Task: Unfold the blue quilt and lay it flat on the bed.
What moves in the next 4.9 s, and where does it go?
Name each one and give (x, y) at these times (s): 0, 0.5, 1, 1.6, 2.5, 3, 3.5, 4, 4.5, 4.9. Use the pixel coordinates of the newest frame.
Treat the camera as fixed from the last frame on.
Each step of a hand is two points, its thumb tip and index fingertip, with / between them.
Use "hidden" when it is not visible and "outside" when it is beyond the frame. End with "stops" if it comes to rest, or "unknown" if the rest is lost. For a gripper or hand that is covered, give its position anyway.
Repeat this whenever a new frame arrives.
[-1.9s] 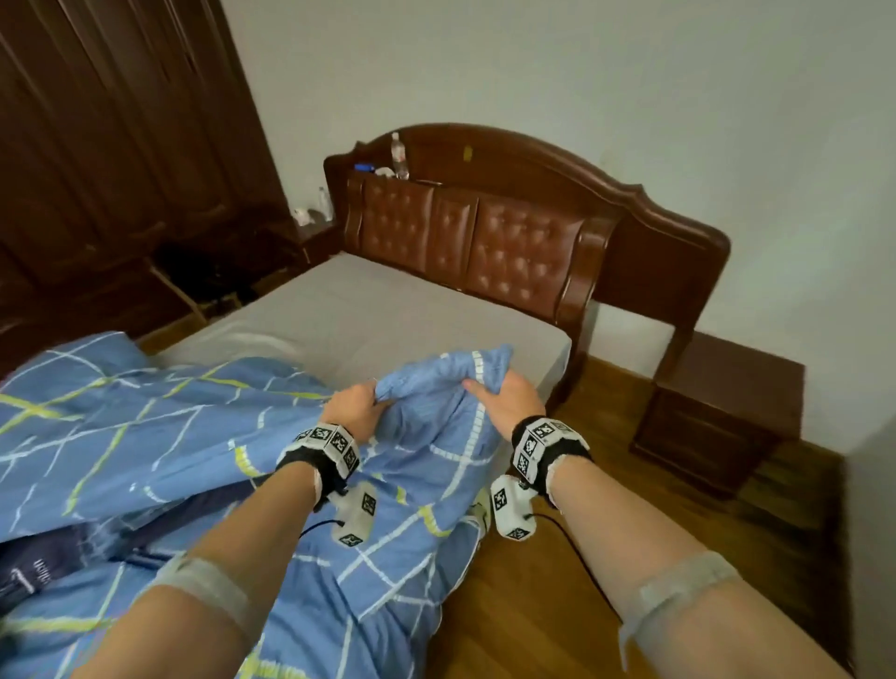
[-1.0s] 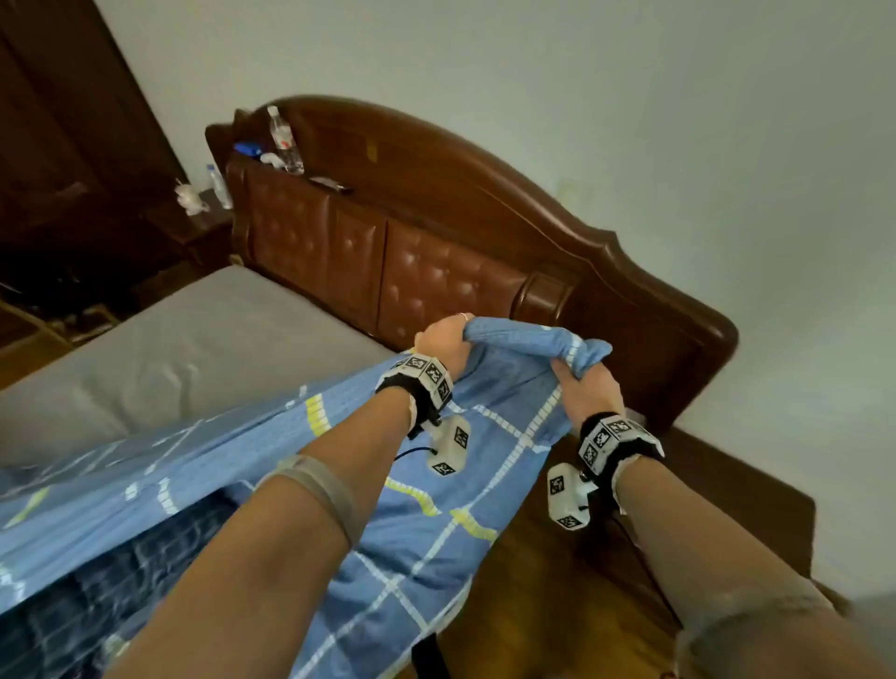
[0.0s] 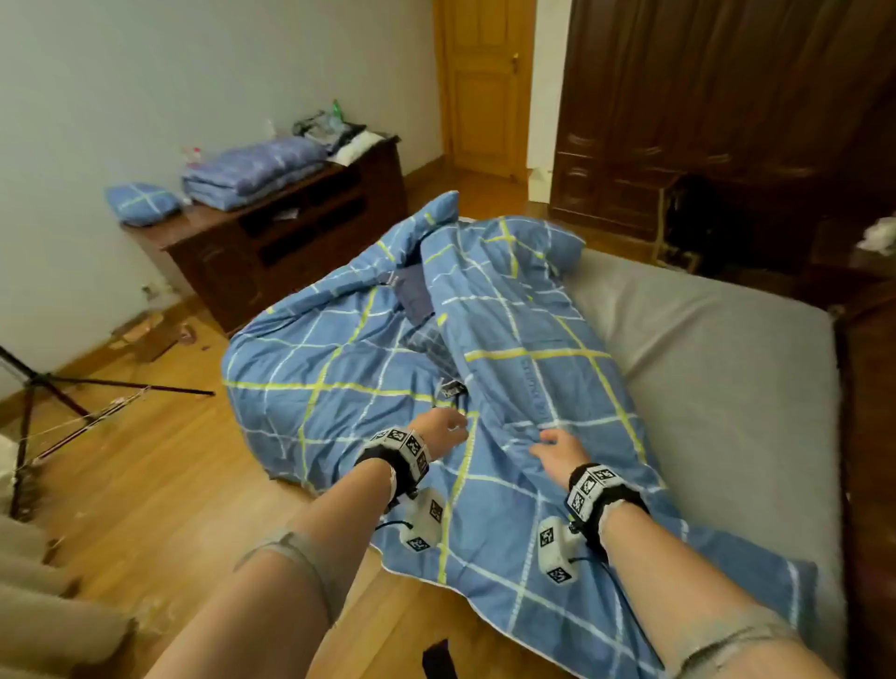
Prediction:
blue checked quilt: (469, 385) (469, 385) (469, 385) (469, 385) (469, 385) (469, 385) (469, 385) (424, 205) (424, 143) (414, 124)
left hand: (469, 432)/(468, 427) (198, 405)/(210, 403) (118, 335)/(126, 337) (111, 274)/(116, 279) (241, 166)/(246, 168) (340, 149)/(346, 153) (401, 170)/(410, 173) (425, 179)/(449, 175) (419, 150)/(427, 156) (407, 135)/(413, 141)
right hand: (533, 453)/(543, 448) (288, 411)/(304, 401) (196, 331)/(204, 328) (183, 275)/(189, 278) (263, 187)/(272, 189) (343, 174)/(350, 177) (396, 194)/(409, 207) (421, 200)/(427, 204) (409, 163)/(411, 170) (396, 147)/(396, 145)

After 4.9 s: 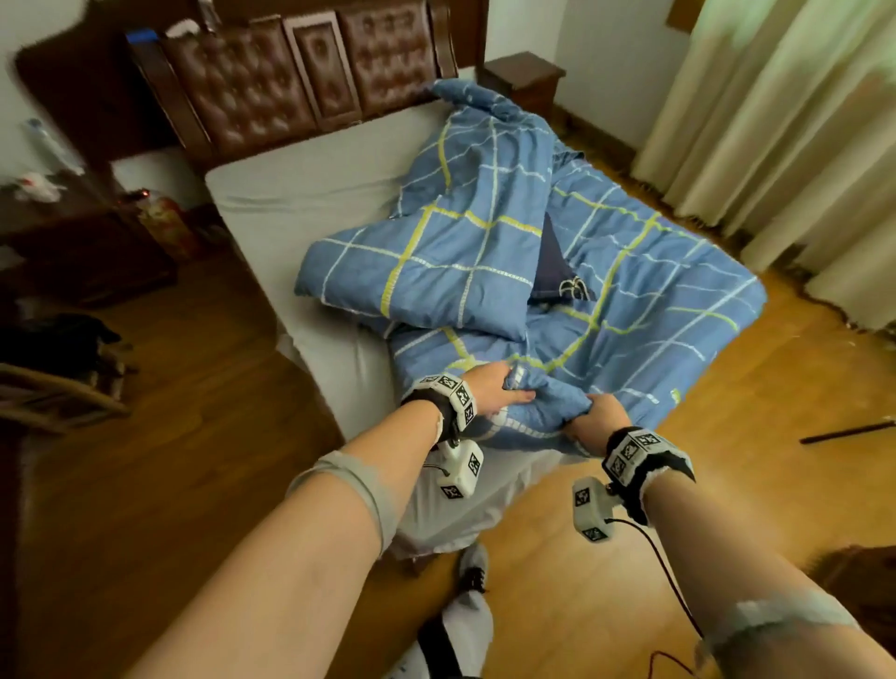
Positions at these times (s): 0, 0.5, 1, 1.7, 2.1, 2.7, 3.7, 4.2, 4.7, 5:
blue checked quilt: (532, 273) (513, 290) (503, 306) (503, 306) (503, 306) (503, 306) (503, 306) (503, 306) (478, 300) (475, 276)
grey bed sheet: (308, 210) (308, 210) (308, 210) (308, 210) (308, 210) (268, 285) (322, 189) stops
left hand: (533, 396)/(515, 396) (415, 490)/(388, 490) (302, 500)/(314, 487) (223, 328)/(227, 324) (282, 322)/(272, 340) (274, 349)/(266, 353) (266, 230)/(278, 226) (352, 247)/(369, 239) (379, 299)/(398, 288) (376, 255)/(402, 226)
right hand: (568, 430)/(570, 424) (464, 523)/(461, 529) (398, 609)/(402, 577) (261, 367)/(272, 378) (303, 359)/(301, 382) (287, 382)/(282, 387) (277, 271)/(271, 272) (376, 274)/(395, 306) (428, 304)/(440, 347) (400, 246)/(413, 255)

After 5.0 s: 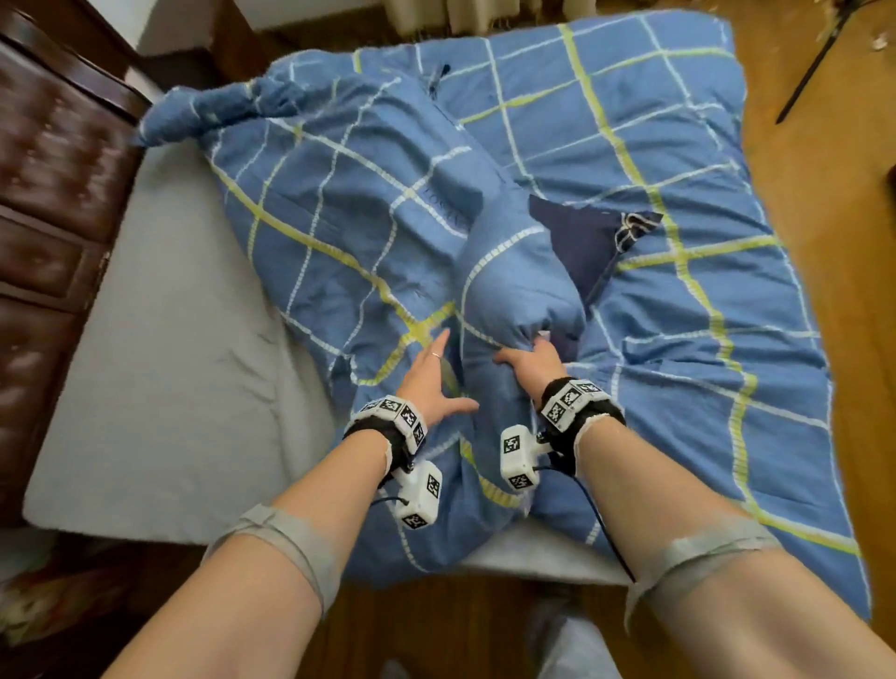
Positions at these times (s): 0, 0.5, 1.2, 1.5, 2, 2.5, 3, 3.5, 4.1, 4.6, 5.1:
blue checked quilt: (511, 280) (426, 395) (93, 327) (63, 310) (106, 366) outside (131, 401) (131, 401) (131, 401) (452, 413) (565, 480)
left hand: (481, 404)/(443, 329) (19, 467)/outside outside outside outside outside outside outside (369, 631)/(410, 587) (490, 553)/(512, 489) outside/(605, 643)
right hand: (493, 359)/(508, 348) (46, 506)/(59, 479) outside outside outside outside outside outside outside (567, 573)/(598, 620) outside

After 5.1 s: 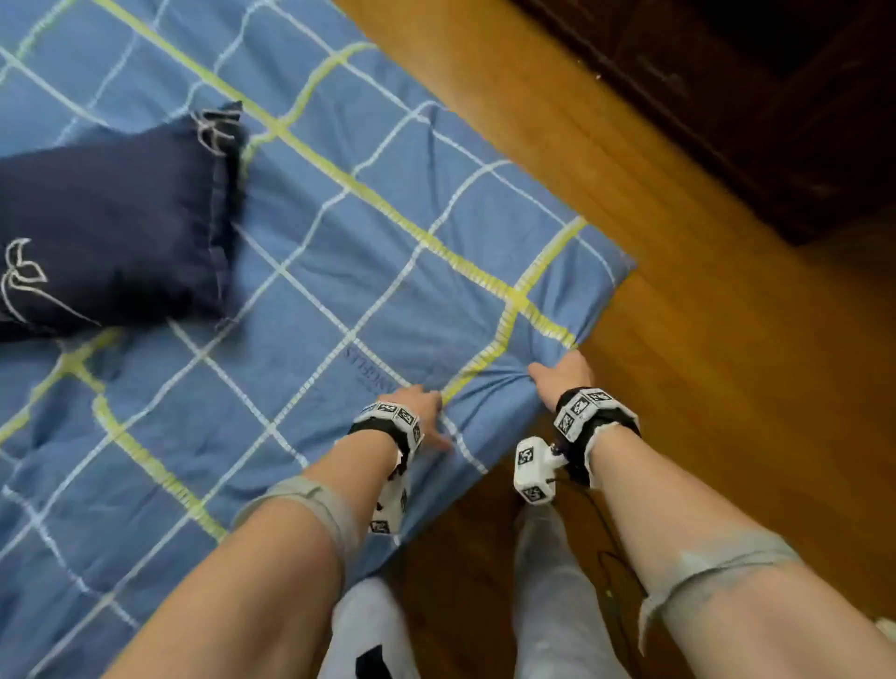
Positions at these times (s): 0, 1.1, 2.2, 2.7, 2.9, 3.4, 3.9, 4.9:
blue checked quilt: (280, 322) (17, 148) stops
left hand: (453, 451)/(431, 412) outside outside outside outside outside outside outside
right hand: (525, 367)/(547, 364) outside outside outside outside outside outside outside

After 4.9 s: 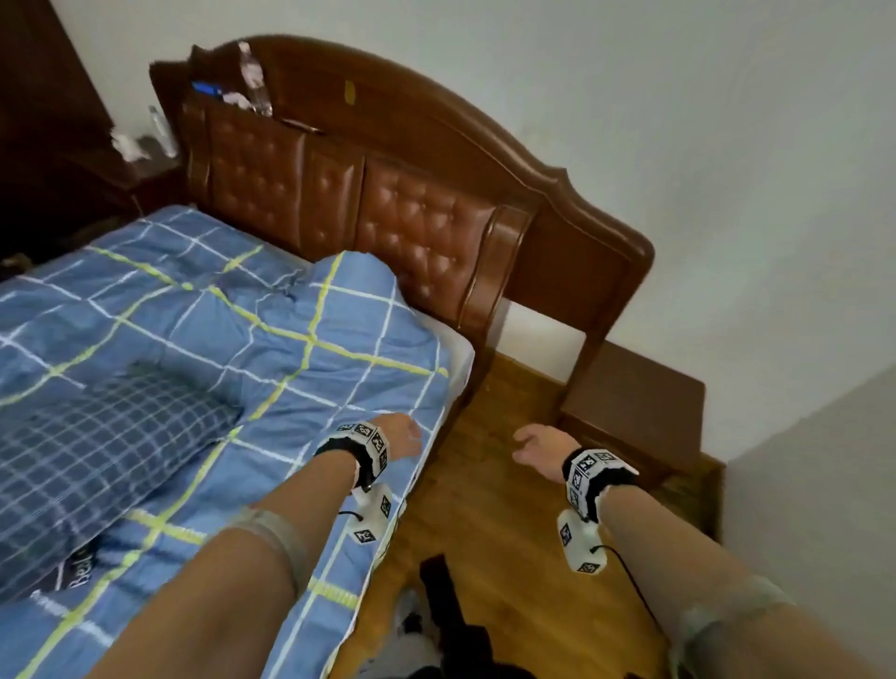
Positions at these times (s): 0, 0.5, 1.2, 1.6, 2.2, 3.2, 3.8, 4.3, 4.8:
blue checked quilt: (210, 378) (210, 378) (210, 378) (215, 342) (243, 338) (159, 511) stops
left hand: (420, 449)/(414, 438) (396, 296)/(387, 293) (364, 264)/(345, 244) (351, 277)/(356, 273) (356, 249)/(356, 248) (474, 271)/(465, 256) (453, 356)/(439, 360) (374, 552)/(355, 553) outside
right hand: (508, 457)/(512, 444) (450, 290)/(450, 279) (387, 266)/(381, 254) (373, 282)/(372, 282) (401, 255)/(412, 262) (508, 269)/(501, 268) (478, 318)/(479, 323) (411, 447)/(398, 451) outside

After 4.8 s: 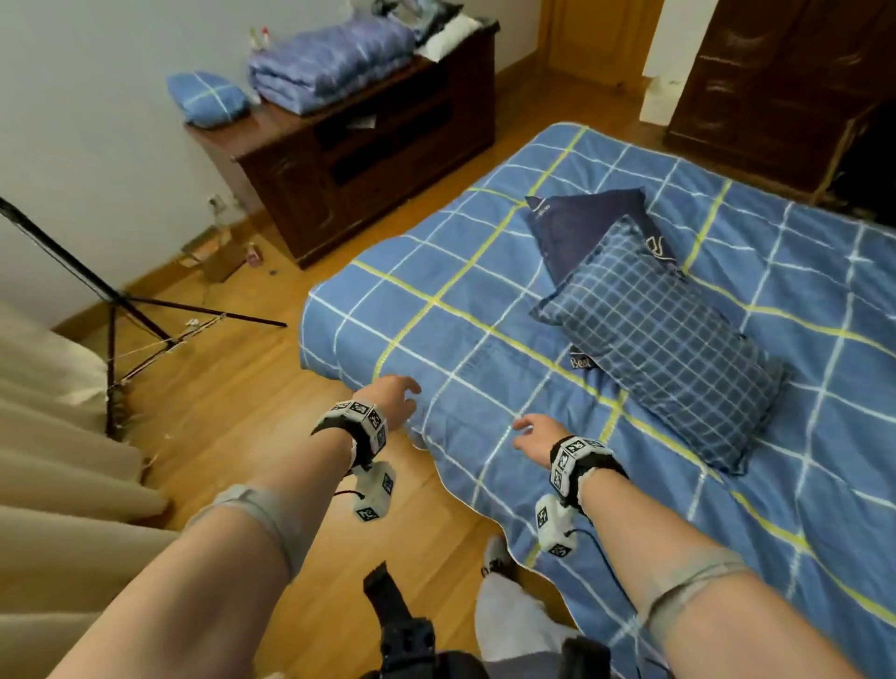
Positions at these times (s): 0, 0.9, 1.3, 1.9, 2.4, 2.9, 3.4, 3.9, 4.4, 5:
blue checked quilt: (630, 392) (630, 392) (630, 392) (390, 282) (712, 436) stops
left hand: (412, 400)/(418, 391) (309, 227)/(314, 221) (317, 242)/(324, 233) (332, 280)/(329, 283) (288, 255)/(292, 253) (288, 143)/(299, 146) (275, 78)/(288, 78) (335, 58)/(344, 58) (438, 20)/(447, 21) outside
right hand: (514, 444)/(515, 432) (344, 261)/(371, 253) (333, 270)/(368, 269) (320, 306)/(357, 295) (291, 282)/(323, 277) (299, 156)/(330, 146) (288, 107)/(313, 107) (353, 87)/(371, 89) (453, 36)/(467, 40) (552, 20)/(562, 30)

